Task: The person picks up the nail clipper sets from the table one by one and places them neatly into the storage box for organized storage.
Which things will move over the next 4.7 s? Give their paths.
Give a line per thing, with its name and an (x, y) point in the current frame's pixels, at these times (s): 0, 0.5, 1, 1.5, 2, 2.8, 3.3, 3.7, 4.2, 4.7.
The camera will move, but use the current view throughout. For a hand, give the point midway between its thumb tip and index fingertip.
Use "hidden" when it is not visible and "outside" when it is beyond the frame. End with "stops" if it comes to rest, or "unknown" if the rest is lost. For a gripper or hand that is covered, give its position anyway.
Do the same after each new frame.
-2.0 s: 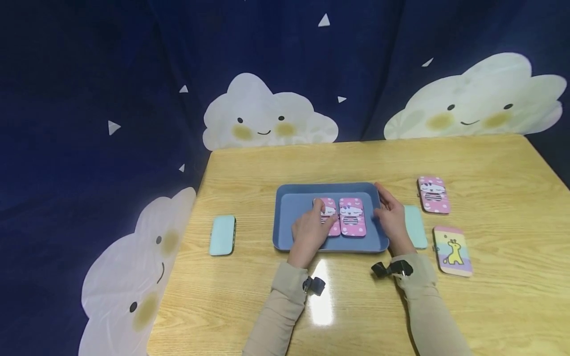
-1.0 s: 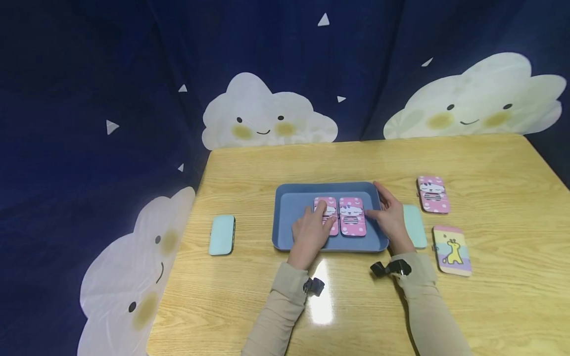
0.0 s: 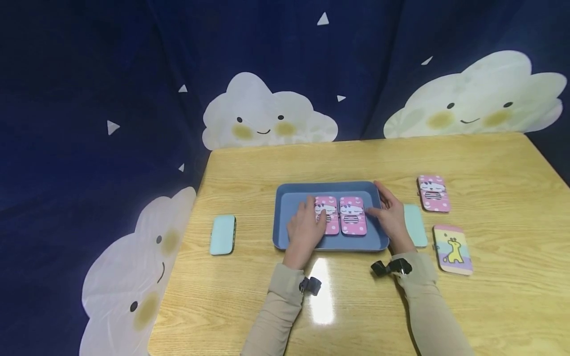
left hand: (322, 206) (310, 204) (293, 203) (282, 203) (262, 206) (231, 217) (224, 227) stops

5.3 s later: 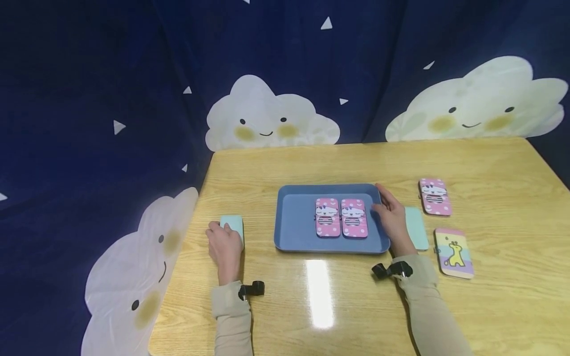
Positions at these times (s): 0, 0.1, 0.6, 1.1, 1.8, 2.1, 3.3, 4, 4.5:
mint green nail clipper case: (232, 232) (233, 233) (234, 230) (236, 226) (243, 223) (243, 222) (247, 221) (253, 220) (257, 221)
left hand: (224, 224) (226, 224) (225, 221) (228, 216) (236, 212) (236, 212) (241, 211) (246, 209) (251, 209)

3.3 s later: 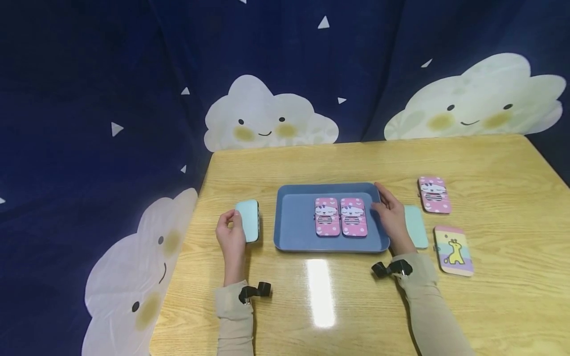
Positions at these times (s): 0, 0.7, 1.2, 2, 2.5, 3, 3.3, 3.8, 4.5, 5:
mint green nail clipper case: (247, 222) (253, 220) (257, 221) (266, 219) (270, 219) (275, 218) (279, 218) (282, 217) (288, 214) (294, 214)
left hand: (240, 211) (246, 210) (250, 210) (260, 208) (264, 207) (268, 206) (272, 206) (275, 204) (282, 201) (288, 201)

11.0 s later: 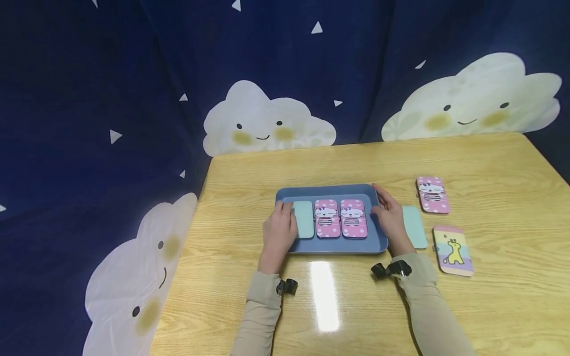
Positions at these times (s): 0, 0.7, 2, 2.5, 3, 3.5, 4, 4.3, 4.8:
mint green nail clipper case: (414, 226) (414, 226) (414, 226) (414, 226) (414, 226) (414, 226) (403, 222) stops
left hand: (294, 208) (285, 202) (280, 204) (279, 208) stops
right hand: (377, 196) (376, 195) (375, 197) (376, 195) (383, 195) (395, 200) (402, 211) stops

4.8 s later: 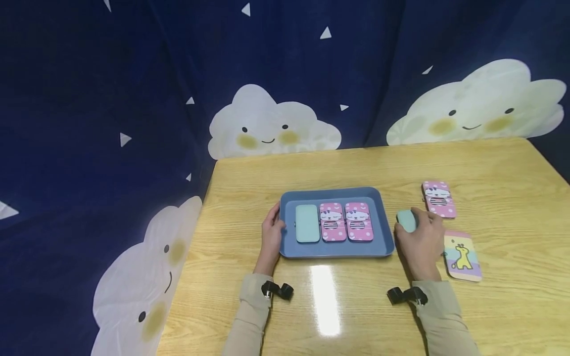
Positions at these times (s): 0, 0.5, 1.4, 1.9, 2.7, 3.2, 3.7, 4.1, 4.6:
mint green nail clipper case: (411, 227) (411, 225) (406, 224) (403, 225) (399, 224) (397, 223) (391, 222) (390, 220) (381, 216)
right hand: (408, 216) (408, 214) (403, 209) (402, 208) (403, 207) (402, 206) (398, 206) (397, 203) (389, 199)

